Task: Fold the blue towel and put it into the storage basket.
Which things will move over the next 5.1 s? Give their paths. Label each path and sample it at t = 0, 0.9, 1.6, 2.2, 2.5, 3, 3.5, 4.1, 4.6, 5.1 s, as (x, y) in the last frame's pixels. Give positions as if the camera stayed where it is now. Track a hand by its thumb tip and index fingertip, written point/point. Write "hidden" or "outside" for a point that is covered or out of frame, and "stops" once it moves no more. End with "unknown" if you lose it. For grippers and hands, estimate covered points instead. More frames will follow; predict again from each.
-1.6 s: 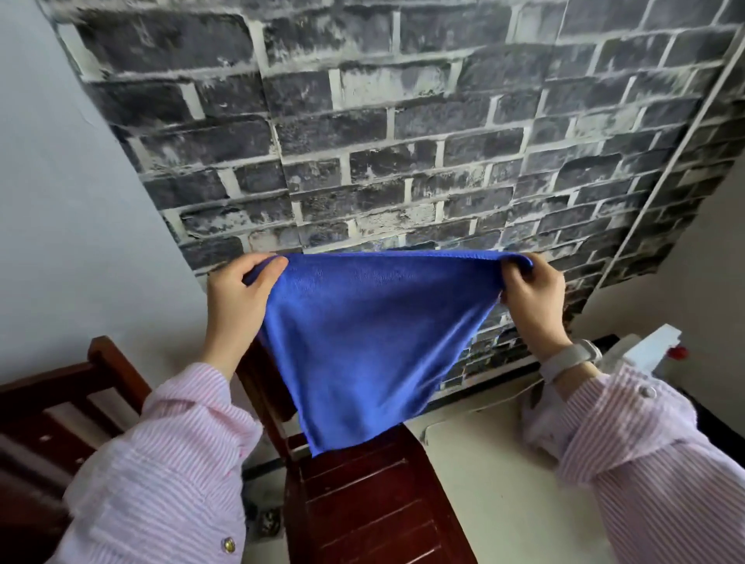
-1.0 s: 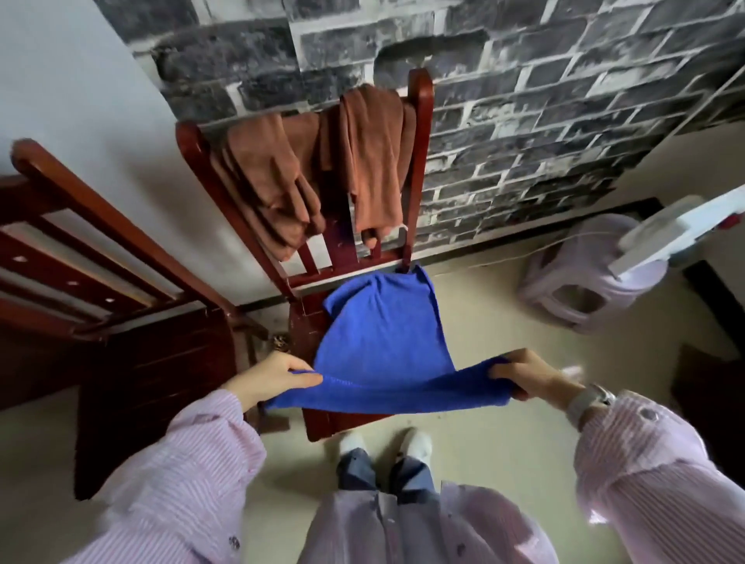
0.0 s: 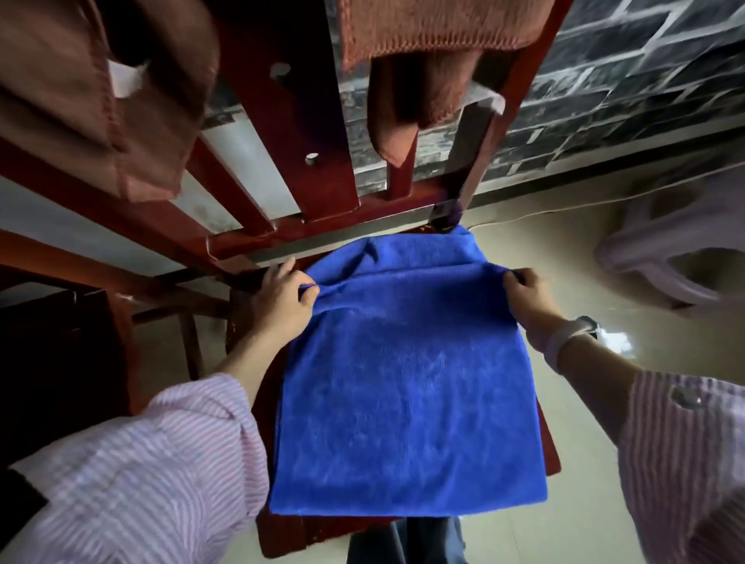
blue towel: (407, 378) (396, 433) (397, 439) (447, 487) (511, 485) hidden hidden hidden (597, 497) (431, 382)
left hand: (310, 286)/(310, 285) (302, 410)/(301, 406) (305, 421)/(308, 417) (238, 459)/(241, 434) (130, 483)/(106, 474) unknown
right hand: (504, 272)/(495, 278) (498, 355)/(489, 347) (493, 357)/(480, 354) (689, 370)/(672, 359) outside unknown

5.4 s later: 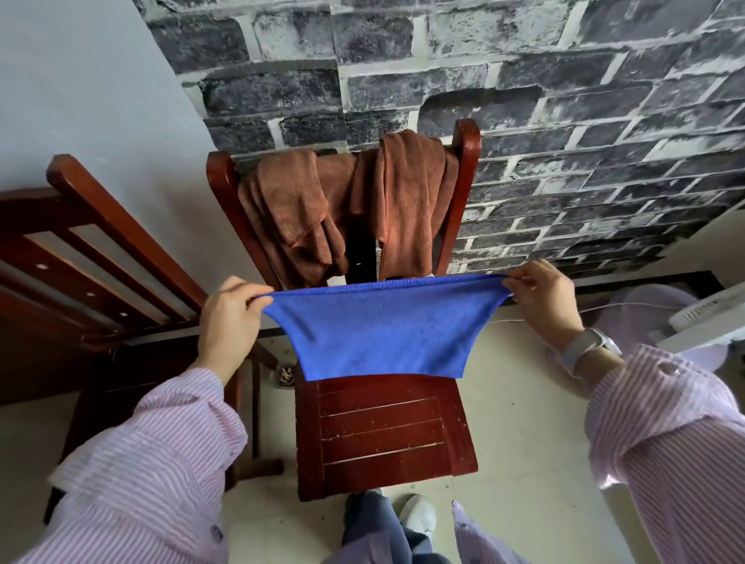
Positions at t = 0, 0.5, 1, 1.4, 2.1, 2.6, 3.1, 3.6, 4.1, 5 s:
blue towel: (382, 328) (384, 394) (385, 423) (385, 413) (386, 407) stops
left hand: (265, 299)/(267, 290) (287, 441)/(287, 441) (302, 478)/(307, 477) (311, 394)/(315, 393) (322, 381)/(320, 373) (356, 383)/(356, 381) (356, 379)/(354, 374) (357, 369)/(354, 370) (337, 371)/(333, 372) (354, 390)/(347, 369)
right hand: (507, 282)/(509, 281) (494, 425)/(492, 423) (483, 475)/(477, 475) (455, 384)/(453, 382) (448, 367)/(445, 357) (411, 368)/(409, 366) (383, 376)/(384, 378) (392, 377)/(391, 374) (385, 395)/(380, 376) (413, 391)/(412, 369)

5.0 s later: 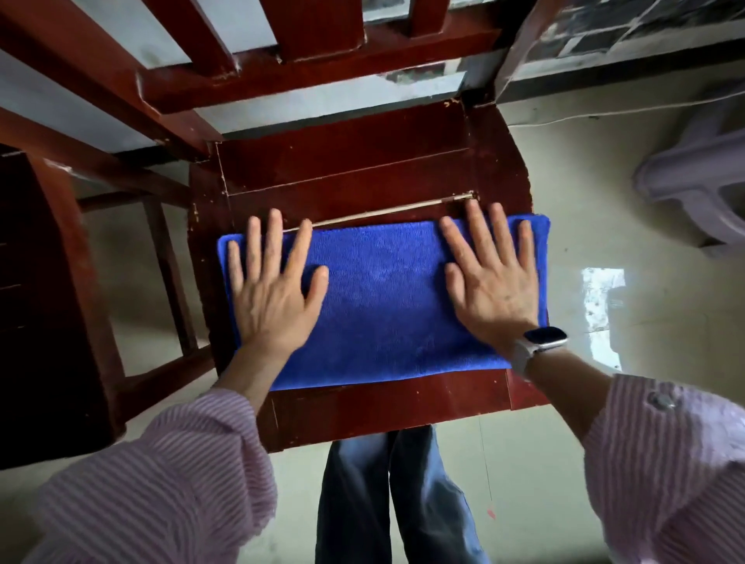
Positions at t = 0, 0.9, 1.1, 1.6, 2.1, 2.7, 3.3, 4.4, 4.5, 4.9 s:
blue towel: (384, 302) (384, 302) (384, 302) (384, 294) (352, 301) (331, 306) (316, 306) (305, 306) stops
left hand: (322, 267)/(303, 224) (342, 323)/(326, 276) (348, 327)/(333, 281) (395, 364)/(396, 316) (349, 283)/(341, 261) (364, 283)/(355, 259) (293, 296)/(278, 290) (233, 280)/(228, 280) (237, 273)/(231, 274) (237, 250)/(221, 220)
right hand: (445, 265)/(443, 219) (521, 310)/(531, 261) (556, 331)/(569, 305) (522, 339)/(529, 346) (421, 360)/(404, 325) (424, 337)/(412, 294) (356, 347)/(349, 307) (317, 350)/(303, 308) (321, 350)/(306, 305) (356, 386)/(342, 320)

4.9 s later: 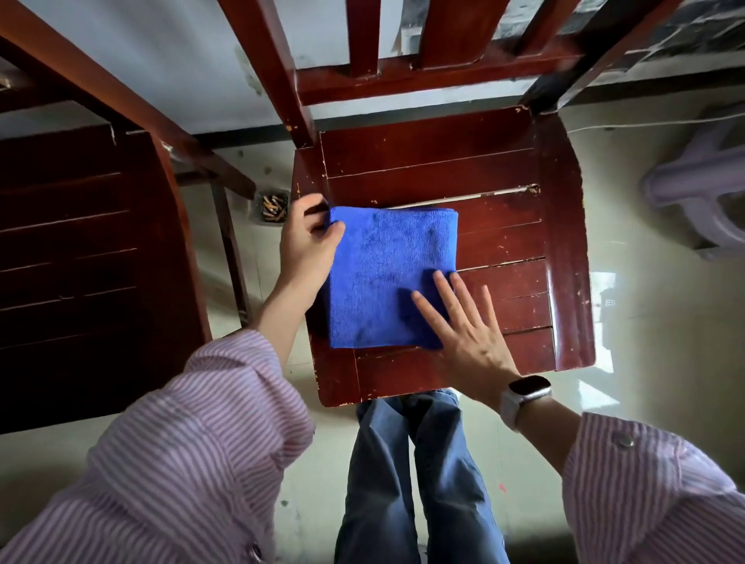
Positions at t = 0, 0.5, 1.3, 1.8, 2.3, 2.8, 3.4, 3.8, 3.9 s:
blue towel: (391, 277) (423, 253) (433, 274) (438, 272) (433, 270) (435, 272) (476, 284) outside outside
left hand: (338, 225)/(326, 199) (363, 233)/(353, 216) (372, 285)/(361, 288) (435, 271)/(441, 223) (419, 258)/(416, 214) (378, 238)/(359, 227) (425, 251)/(415, 227) (719, 343)/(706, 281) outside
right hand: (429, 346)/(420, 289) (496, 255)/(500, 267) (477, 322)/(496, 305) (503, 244)/(516, 220) (445, 264)/(452, 228) (490, 268)/(492, 285) (536, 287)/(540, 276) outside outside

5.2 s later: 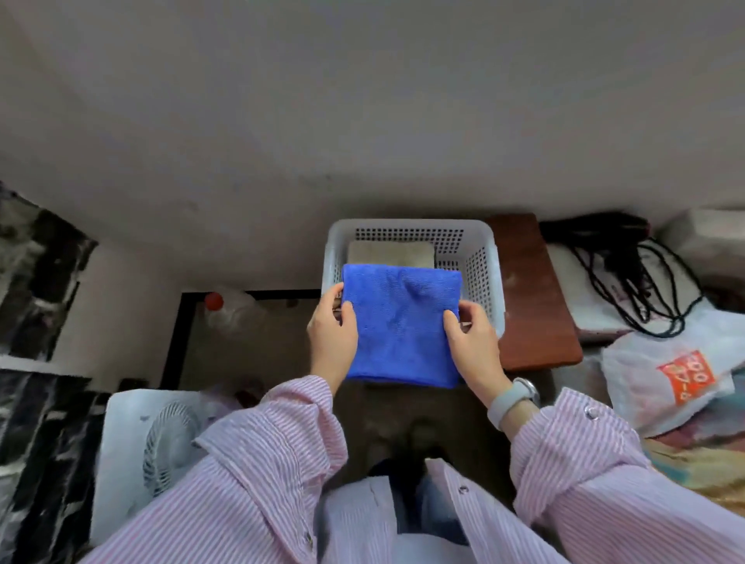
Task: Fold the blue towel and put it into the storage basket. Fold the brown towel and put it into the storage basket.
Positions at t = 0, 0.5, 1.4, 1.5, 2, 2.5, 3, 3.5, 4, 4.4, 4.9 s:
blue towel: (402, 324) (390, 278) (382, 281) stops
left hand: (345, 300)/(345, 283) (355, 267)/(346, 242) (370, 256)/(361, 235) (344, 255)/(334, 235) outside unknown
right hand: (446, 308)/(448, 302) (427, 265)/(438, 253) (403, 259)/(400, 253) (390, 246)/(383, 239) outside outside unknown

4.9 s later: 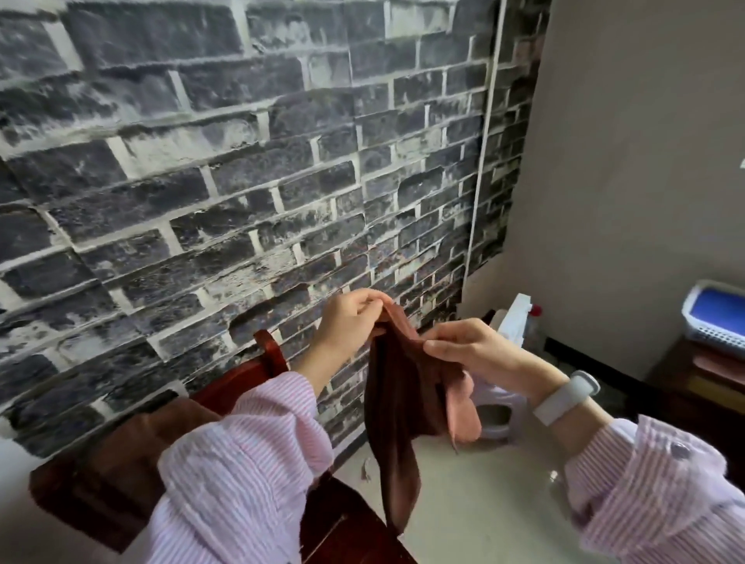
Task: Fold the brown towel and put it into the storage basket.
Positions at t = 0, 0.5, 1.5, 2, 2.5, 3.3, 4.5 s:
brown towel: (410, 395) (382, 386) (383, 495) (395, 472) (407, 492) (377, 509) outside
left hand: (376, 303)/(392, 306) (385, 289)/(387, 281) (329, 466)/(327, 470) (306, 470)/(314, 456) (306, 453)/(314, 444) (278, 531)/(276, 505) outside
right hand: (417, 346)/(415, 352) (411, 416)/(411, 401) (467, 420)/(458, 405) (487, 423)/(481, 403) (506, 425)/(495, 422) (469, 473)/(463, 467) outside

